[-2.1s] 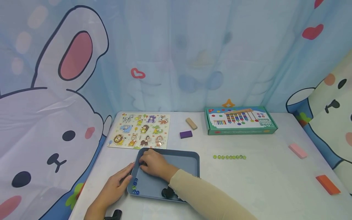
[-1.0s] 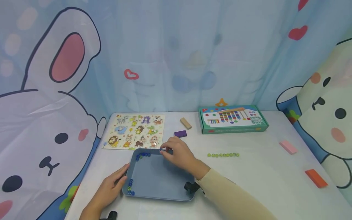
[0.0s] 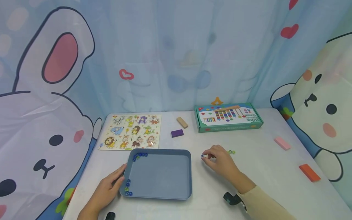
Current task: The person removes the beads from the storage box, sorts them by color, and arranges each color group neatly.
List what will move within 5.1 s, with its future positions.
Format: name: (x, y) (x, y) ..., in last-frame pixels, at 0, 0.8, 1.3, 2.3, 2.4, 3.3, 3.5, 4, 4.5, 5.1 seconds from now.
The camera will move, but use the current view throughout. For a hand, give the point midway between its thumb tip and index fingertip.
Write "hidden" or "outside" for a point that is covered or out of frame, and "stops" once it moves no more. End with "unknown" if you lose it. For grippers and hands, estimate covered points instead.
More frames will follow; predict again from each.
blue glass bead: (202, 156) (208, 166) (207, 166) hidden hidden (208, 166) stops
blue glass bead: (128, 181) (128, 181) (128, 181) (128, 181) (128, 181) (128, 181) (128, 181) (128, 181) (137, 168) (150, 156)
right hand: (208, 157) (213, 167) (213, 164) (182, 149) (174, 148) (136, 173) (134, 175) (134, 179) (142, 169) (155, 158)

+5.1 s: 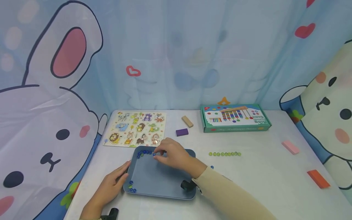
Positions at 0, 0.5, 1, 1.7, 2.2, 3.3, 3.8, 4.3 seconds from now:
blue glass bead: (154, 155) (175, 149) (199, 150) (216, 162) (217, 167) stops
right hand: (160, 156) (181, 151) (204, 152) (222, 164) (222, 168) (214, 153) (183, 149) (154, 162)

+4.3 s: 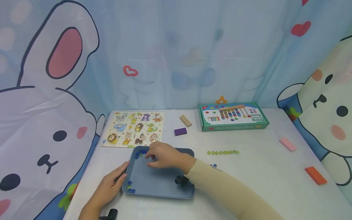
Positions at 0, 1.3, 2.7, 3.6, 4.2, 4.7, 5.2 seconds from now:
blue glass bead: (130, 183) (130, 183) (177, 149) (214, 157) (220, 165) stops
right hand: (152, 162) (137, 183) (182, 151) (219, 159) (225, 166) (224, 167) (222, 157)

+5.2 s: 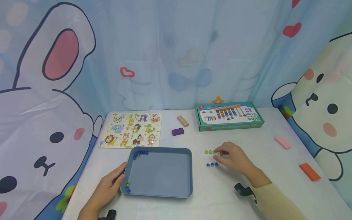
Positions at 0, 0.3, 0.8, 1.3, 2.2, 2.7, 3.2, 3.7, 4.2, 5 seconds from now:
green glass bead: (128, 184) (128, 184) (128, 184) (128, 184) (128, 184) (129, 186) (128, 187) (129, 185) (139, 167) (177, 146)
right hand: (219, 155) (206, 152) (173, 150) (146, 165) (135, 184) (135, 186) (134, 189) (135, 186) (145, 169) (182, 149)

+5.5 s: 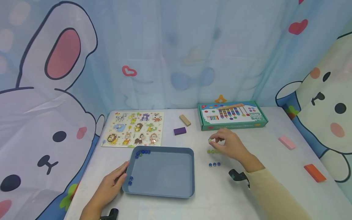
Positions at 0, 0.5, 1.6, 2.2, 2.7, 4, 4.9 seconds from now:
green glass bead: (210, 141) (232, 143) (241, 151) stops
blue glass bead: (130, 183) (130, 183) (130, 183) (130, 183) (130, 183) (130, 182) (136, 175)
right hand: (215, 142) (237, 144) (246, 152) (230, 143) (188, 145) (137, 180) (141, 176)

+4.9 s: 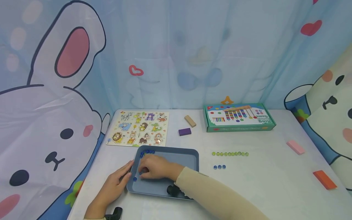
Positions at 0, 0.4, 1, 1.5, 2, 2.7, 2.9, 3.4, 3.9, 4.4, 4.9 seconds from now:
blue glass bead: (140, 174) (149, 160) (176, 149) (201, 147) (221, 153) (229, 166) stops
right hand: (145, 175) (154, 163) (181, 152) (205, 148) (226, 155) (232, 168) (232, 168) (233, 166) (228, 154) (199, 147) (165, 155)

